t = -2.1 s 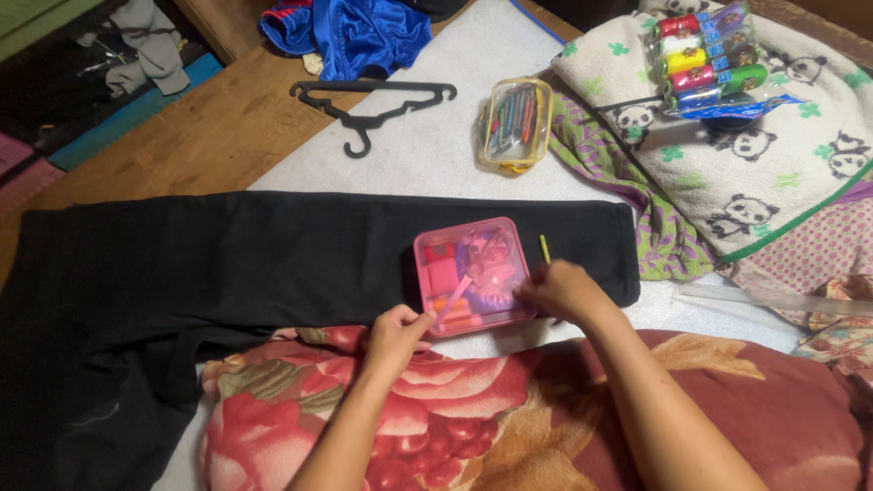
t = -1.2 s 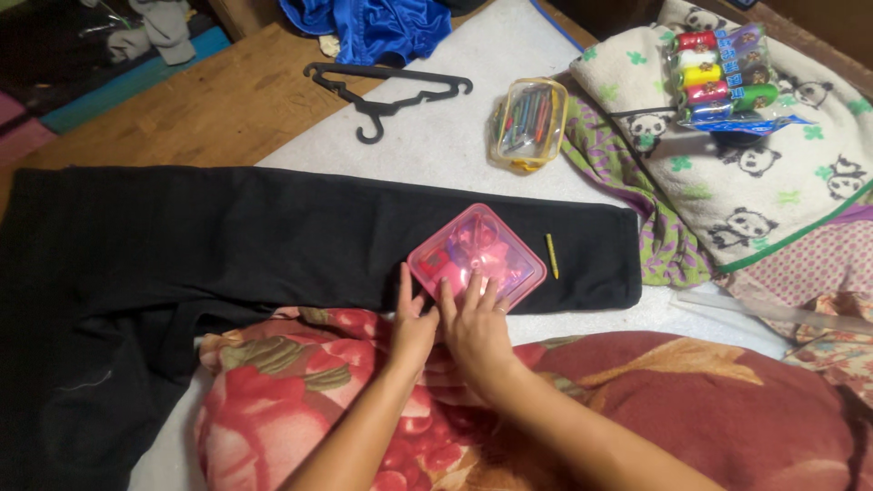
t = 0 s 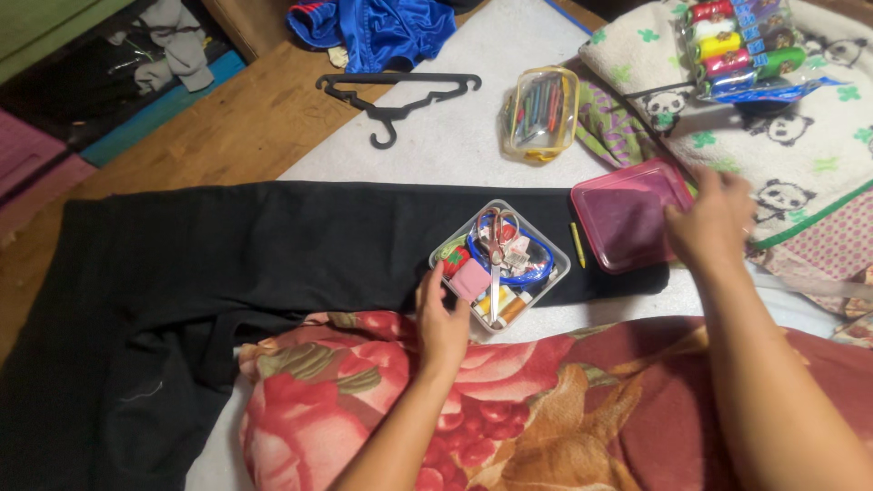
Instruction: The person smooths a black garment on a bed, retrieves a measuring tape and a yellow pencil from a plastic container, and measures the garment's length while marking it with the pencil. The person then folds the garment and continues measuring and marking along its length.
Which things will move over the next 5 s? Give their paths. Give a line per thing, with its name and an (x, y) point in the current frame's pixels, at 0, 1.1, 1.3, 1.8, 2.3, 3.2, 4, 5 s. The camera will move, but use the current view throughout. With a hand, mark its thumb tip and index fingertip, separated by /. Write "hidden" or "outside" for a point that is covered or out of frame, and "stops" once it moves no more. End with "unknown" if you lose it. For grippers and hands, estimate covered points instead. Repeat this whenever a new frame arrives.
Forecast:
clear plastic sewing box: (499, 266) (499, 266) (499, 266) (499, 266) (499, 266) (479, 272) (411, 122) (427, 110)
pink square lid: (630, 217) (635, 214) (636, 213) (544, 216) (483, 265) (474, 267) (410, 116) (425, 104)
light green measuring tape: hidden (429, 221) (418, 274) (417, 333) (421, 341) (424, 378) (417, 207) (501, 310)
left hand: (464, 295)/(439, 261) (404, 227)/(403, 219) (376, 268)/(382, 265) (415, 266)/(418, 258) (423, 266)/(418, 259) (462, 323)/(444, 323) (410, 154)/(416, 163) (473, 312)/(494, 284)
right hand: (671, 206)/(697, 167) (669, 209)/(689, 185) (688, 221)/(712, 203) (575, 238)/(571, 215) (464, 344)/(453, 314) (538, 281)/(541, 285) (519, 270)/(511, 256) (563, 275)/(540, 260)

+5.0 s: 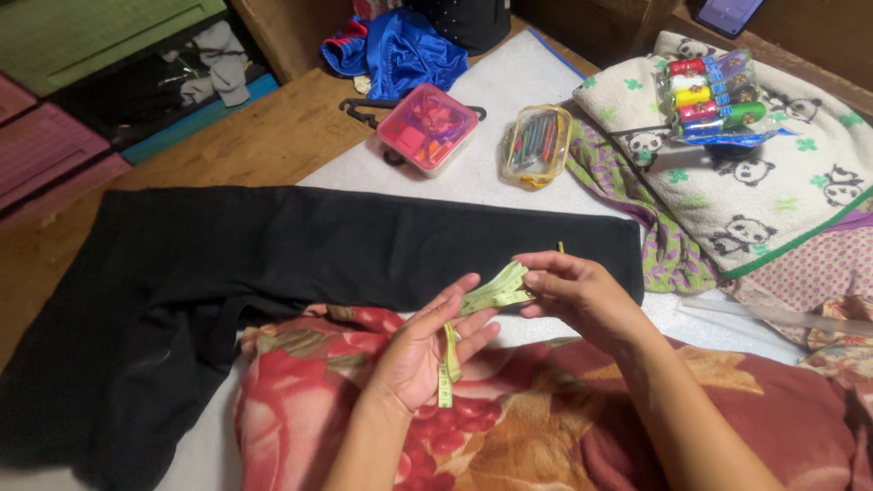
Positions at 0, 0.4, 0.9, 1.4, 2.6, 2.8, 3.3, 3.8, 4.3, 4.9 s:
light green measuring tape: (477, 303) (475, 311) (509, 328) (514, 313) (467, 323) (539, 302) (515, 328) (518, 316) (513, 312) (478, 303)
black trousers: (273, 252) (273, 252) (273, 252) (273, 252) (273, 252) (337, 227) stops
left hand: (451, 298)/(473, 280) (464, 318)/(468, 298) (533, 296)/(528, 289) (591, 234)/(592, 235) (609, 238)/(600, 235) (576, 224)/(566, 218) (590, 224)/(583, 220) (609, 225)/(604, 225) (567, 229)/(555, 226) (515, 212)/(517, 207)
right hand: (533, 276)/(516, 264) (534, 315)/(527, 279) (539, 290)/(536, 266) (660, 225)/(655, 219) (622, 241)/(629, 236) (622, 242)/(626, 236) (621, 242)/(625, 234) (619, 236)/(625, 229) (620, 231)/(624, 232) (612, 236)/(631, 231)

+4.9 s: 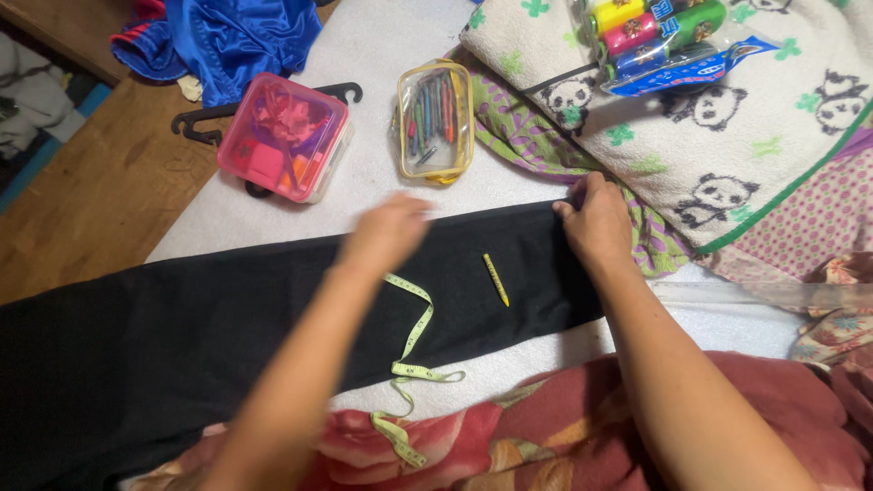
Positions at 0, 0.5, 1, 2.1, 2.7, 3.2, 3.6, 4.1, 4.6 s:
light green measuring tape: (409, 355) (409, 355) (409, 355) (409, 355) (409, 355) (409, 355) (409, 355) (436, 356) (538, 287)
black trousers: (184, 344) (190, 349) (192, 346) (195, 331) (181, 340) (158, 356) stops
left hand: (425, 218)/(427, 207) (570, 250)/(572, 203) (584, 257)/(574, 205) (568, 247)/(575, 203) (560, 243)/(567, 210) (596, 262)/(561, 210) (549, 314)/(523, 280) (203, 470)/(181, 480) outside
right hand: (557, 207)/(578, 195) (599, 281)/(616, 306) (599, 320)/(622, 318) (575, 312)/(599, 301) (581, 318)/(573, 302) (606, 304)/(599, 290) (591, 373)/(562, 314) (497, 405)/(509, 361) (666, 297)/(660, 273)

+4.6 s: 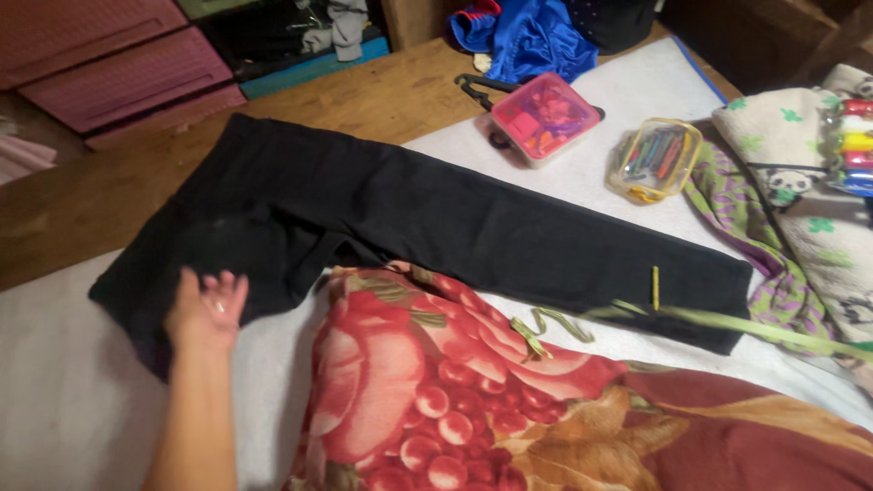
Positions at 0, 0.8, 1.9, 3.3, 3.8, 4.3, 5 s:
light green measuring tape: (668, 315) (636, 328) stops
yellow pencil: (655, 288) (655, 288) (655, 288) (655, 288) (655, 288) (696, 266) hidden
black trousers: (375, 202) (400, 192) (374, 195) hidden (417, 242) (414, 243) (360, 213)
left hand: (189, 270)/(204, 270) (377, 258)/(376, 220) (264, 300)/(257, 258) (259, 331)/(244, 322) (298, 294)/(290, 305) (237, 245)/(235, 250) (123, 54)/(138, 47)
right hand: (811, 345)/(810, 330) (598, 336)/(566, 348) (389, 388)/(378, 369) unknown

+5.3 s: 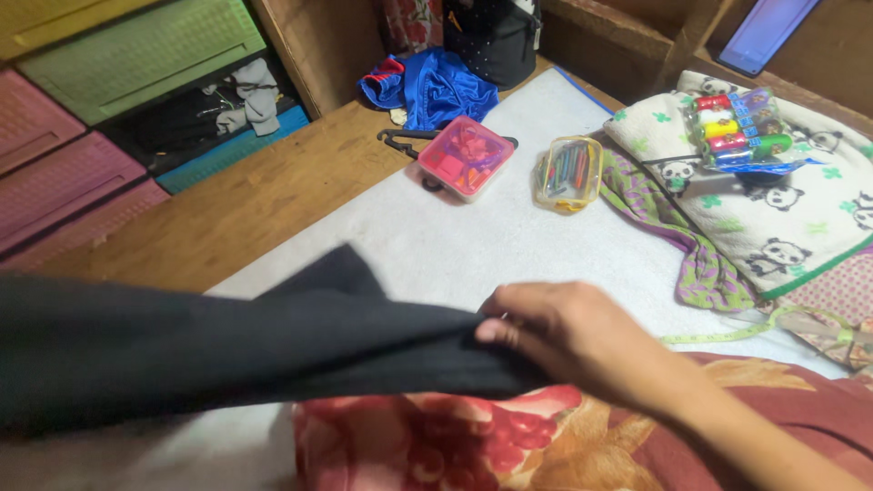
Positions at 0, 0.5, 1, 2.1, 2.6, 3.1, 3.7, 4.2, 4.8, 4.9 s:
yellow pencil: hidden hidden hidden (659, 245) (663, 239) (659, 240) (662, 242) (649, 238) (632, 233) (637, 234)
black trousers: (245, 355) (317, 270) (355, 254) (454, 223) (458, 220) (425, 224) (419, 227) (396, 241) (404, 251) (404, 247)
left hand: (59, 203)/(67, 197) (272, 266)/(273, 264) (352, 322)/(364, 311) (620, 236)/(621, 242) (605, 236)/(594, 235) (483, 233)/(482, 226) (552, 260)/(552, 237) (523, 257)/(515, 233) (385, 230)/(376, 213) (383, 231)/(376, 213)
right hand: (490, 338)/(498, 330) (664, 267)/(664, 265) (667, 312)/(674, 313) (632, 259)/(641, 254) (642, 238)/(647, 243) (646, 237)/(658, 243) (640, 246)/(664, 251) (660, 342)/(662, 337) (623, 235)/(622, 226) (623, 232)/(623, 223)

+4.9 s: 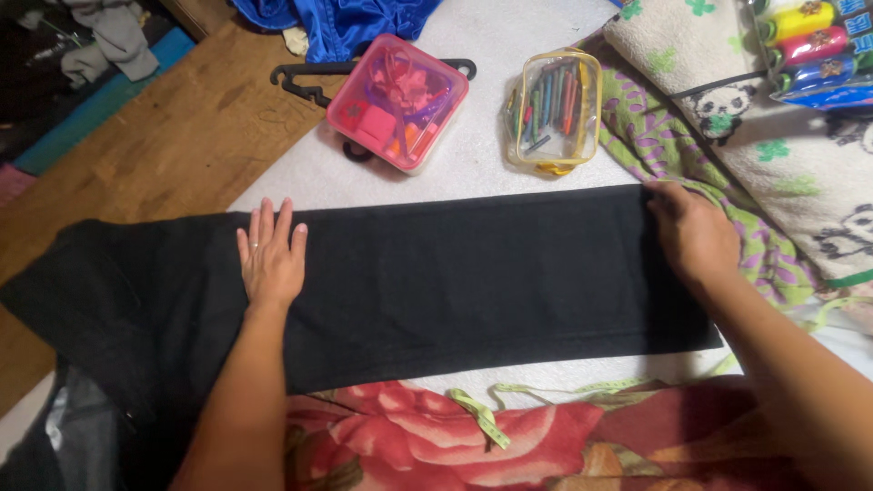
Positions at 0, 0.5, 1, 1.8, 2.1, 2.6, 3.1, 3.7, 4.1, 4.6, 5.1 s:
light green measuring tape: (593, 387) (593, 387) (593, 387) (742, 321) (535, 317) (515, 326) (543, 331) (465, 292) (396, 241) (380, 273) (388, 278)
yellow pencil: (672, 204) (710, 206) (751, 240) (863, 332) (805, 322) (720, 307) (646, 294) (726, 235) (730, 208) (687, 195) (683, 198)
green and purple patterned cloth: (682, 164) (682, 164) (682, 164) (682, 164) (732, 174) (691, 146) outside stops
left hand: (301, 230)/(286, 203) (590, 351)/(607, 301) (589, 369)/(640, 338) (785, 347)/(770, 357) (546, 287)/(534, 302) (508, 307)/(519, 304) (552, 301)/(566, 298) (444, 318)/(442, 326) (165, 260)/(128, 246) (655, 205)/(649, 192) (644, 210)/(636, 205)
right hand: (650, 204)/(650, 186) (685, 215)/(677, 200) (869, 356)/(861, 311) (832, 356)/(818, 353) (741, 221)/(722, 199) (710, 201)/(703, 182) (624, 334)/(616, 332) (707, 258)/(695, 262) (706, 226)/(700, 219) (654, 204)/(659, 203) (655, 207)/(659, 204)

